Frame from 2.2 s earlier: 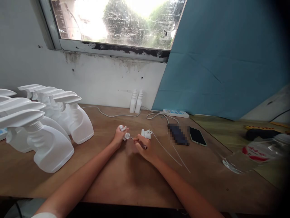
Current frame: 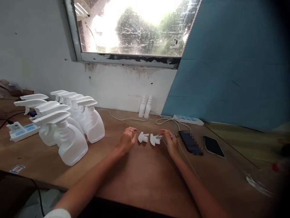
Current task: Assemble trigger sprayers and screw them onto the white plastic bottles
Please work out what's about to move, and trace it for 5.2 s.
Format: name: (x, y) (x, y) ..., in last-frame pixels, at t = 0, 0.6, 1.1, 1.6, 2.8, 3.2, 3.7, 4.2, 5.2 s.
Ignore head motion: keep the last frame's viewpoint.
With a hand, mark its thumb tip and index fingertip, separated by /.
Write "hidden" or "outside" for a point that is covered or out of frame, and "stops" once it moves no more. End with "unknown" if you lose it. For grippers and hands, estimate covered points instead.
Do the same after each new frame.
white plastic bottle: (72, 147) (76, 146) (126, 131) (128, 126) (138, 106) stops
white trigger sprayer head: (56, 118) (63, 117) (153, 149) (161, 144) (184, 134) (175, 138) (145, 139) (141, 140) (131, 135)
thin metal pick tool: (169, 137) (169, 139) (162, 147) hidden hidden hidden hidden hidden (151, 155)
thin translucent dip tube: hidden hidden hidden hidden (182, 108) (176, 114) (175, 129) (167, 175) (164, 182)
left hand: (136, 134)/(137, 131) (84, 153)/(69, 151) (122, 140)/(134, 139) (127, 136)/(134, 141) (137, 112)/(134, 109) (134, 115)/(131, 113) (141, 133)/(141, 134) (142, 134)/(140, 137) (132, 127)/(131, 131)
right hand: (167, 131)/(161, 130) (169, 130)/(163, 133) (157, 136)/(152, 145) (161, 135)/(154, 143) (182, 129)/(185, 130) (177, 132)/(178, 132) (151, 136)/(150, 137) (142, 150)/(139, 150) (150, 150)/(152, 155)

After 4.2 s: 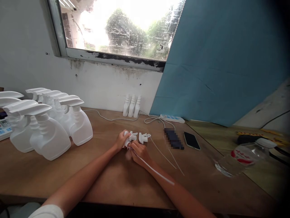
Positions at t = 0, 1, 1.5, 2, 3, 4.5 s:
white trigger sprayer head: (130, 139) (120, 135) (120, 134) (123, 136) (124, 137) (122, 140)
thin metal pick tool: hidden (139, 153) (156, 136) (141, 150) (138, 150) (134, 151)
thin translucent dip tube: (153, 170) (150, 177) (156, 145) (154, 142) stops
left hand: (131, 133)/(128, 136) (121, 127)/(120, 131) (122, 125)/(122, 130) (124, 126)/(122, 132) (127, 129)/(124, 133) (130, 132)/(127, 136)
right hand: (131, 149)/(128, 149) (138, 147)/(140, 153) (151, 138)/(156, 143) (136, 146)/(132, 147) (133, 143)/(128, 146) (131, 148)/(125, 143)

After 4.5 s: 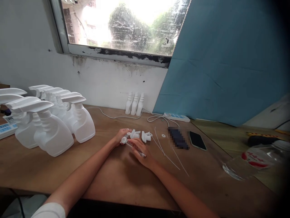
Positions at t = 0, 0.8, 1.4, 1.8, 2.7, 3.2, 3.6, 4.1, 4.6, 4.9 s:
white trigger sprayer head: (125, 139) (124, 133) (127, 130) (126, 130) (127, 132) (127, 132) stops
thin metal pick tool: (137, 150) (163, 134) (167, 136) (166, 135) (153, 135) (158, 136) (161, 134) (150, 138) stops
small white gasket ring: (163, 136) (163, 136) (163, 136) (163, 136) (149, 128) stops
left hand: (132, 130)/(129, 134) (124, 122)/(125, 128) (128, 130)/(125, 124) (127, 129)/(125, 125) (127, 130)/(129, 130) (127, 130)/(129, 130) (130, 132)/(131, 130) (129, 132)/(131, 128) (128, 131)/(129, 125) (127, 131)/(129, 126)
right hand: (133, 147)/(128, 141) (158, 130)/(153, 129) (165, 134)/(164, 134) (164, 135)/(163, 134) (154, 135)/(150, 132) (157, 138)/(157, 135) (163, 136)/(160, 133) (149, 138)/(146, 135) stops

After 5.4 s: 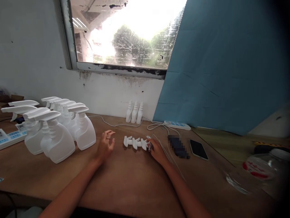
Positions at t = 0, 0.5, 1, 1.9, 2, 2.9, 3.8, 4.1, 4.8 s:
white plastic bottle: (85, 133) (86, 130) (96, 135) (131, 132) (132, 131) hidden (125, 111) stops
white trigger sprayer head: (79, 110) (78, 109) (91, 112) (157, 142) (156, 144) (170, 134) (165, 139) (164, 138) (135, 147)
thin metal pick tool: (150, 147) (150, 145) (152, 144) (165, 141) (164, 141) hidden (168, 139) (167, 138) (147, 154)
thin translucent dip tube: hidden hidden hidden hidden hidden (156, 133) (155, 119) (163, 117) (157, 148)
left hand: (113, 139)/(115, 133) (90, 135)/(79, 126) (98, 137)/(92, 130) (125, 130)/(132, 128) (125, 128)/(133, 127) unknown
right hand: (149, 145)/(146, 142) (151, 146)/(147, 141) (151, 141)/(150, 142) (155, 139)/(155, 139) (154, 140)/(153, 139) (165, 140)/(162, 140) (162, 138)/(162, 133) (162, 138)/(162, 132) (139, 147)/(138, 149)

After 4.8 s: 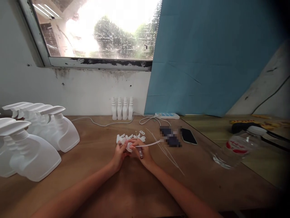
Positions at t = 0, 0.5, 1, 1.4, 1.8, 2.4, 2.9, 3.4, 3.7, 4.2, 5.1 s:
white trigger sprayer head: (128, 146) (123, 152) (120, 150) (115, 146) (116, 147) (117, 146) (117, 148) (114, 147) (118, 151) (116, 146) (106, 134)
thin metal pick tool: (140, 152) (129, 154) (158, 139) (165, 131) (131, 151) (127, 161) (133, 160) (129, 162) (133, 156) (129, 165) (152, 136)
thin translucent dip tube: (150, 144) (147, 202) (149, 118) (159, 146) (159, 146) (159, 146) (159, 146) (159, 146) (159, 146) (159, 146) hidden
left hand: (128, 141)/(129, 140) (127, 151)/(124, 151) (125, 146)/(122, 145) (119, 142)/(117, 140) (119, 142)/(118, 142) (121, 141)/(118, 143) (122, 144)/(118, 145) (119, 143)/(116, 145) (122, 147)/(120, 145) (121, 143)/(119, 144) (112, 133)/(105, 133)
right hand: (131, 146)/(131, 148) (125, 162)/(124, 159) (156, 137)/(156, 142) (163, 123)/(157, 127) (124, 146)/(128, 150) (125, 154)/(126, 162) (129, 152)/(130, 159) (126, 157)/(128, 163) (128, 149)/(131, 156) (120, 165)/(113, 158) (158, 126)/(149, 134)

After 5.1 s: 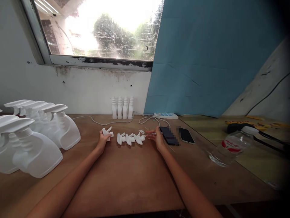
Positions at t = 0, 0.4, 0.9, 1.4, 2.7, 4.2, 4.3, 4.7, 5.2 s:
white plastic bottle: (39, 156) (39, 156) (39, 156) (37, 156) (112, 129) (107, 154) (107, 155) (100, 127) (107, 109)
white trigger sprayer head: (107, 133) (112, 134) (113, 138) stops
white trigger sprayer head: (17, 125) (17, 125) (17, 125) (16, 125) (149, 135) (144, 147) (144, 147) (173, 124) (159, 130)
thin metal pick tool: (152, 135) (152, 137) (154, 136) (154, 135) hidden hidden hidden (175, 134) (163, 137)
left hand: (113, 132)/(106, 131) (115, 135)/(110, 131) (109, 134)/(106, 133) (39, 164)/(15, 168) (105, 140)/(113, 135) (104, 146)/(106, 142) (105, 145)/(107, 143) (98, 123)/(100, 128) (110, 114)/(105, 113)
right hand: (158, 126)/(149, 133) (160, 126)/(151, 134) (159, 126)/(151, 133) (159, 127)/(152, 133) (153, 127)/(143, 131) (145, 145)/(139, 143) (146, 144)/(139, 144) (168, 128)/(171, 122) (157, 132)/(158, 128)

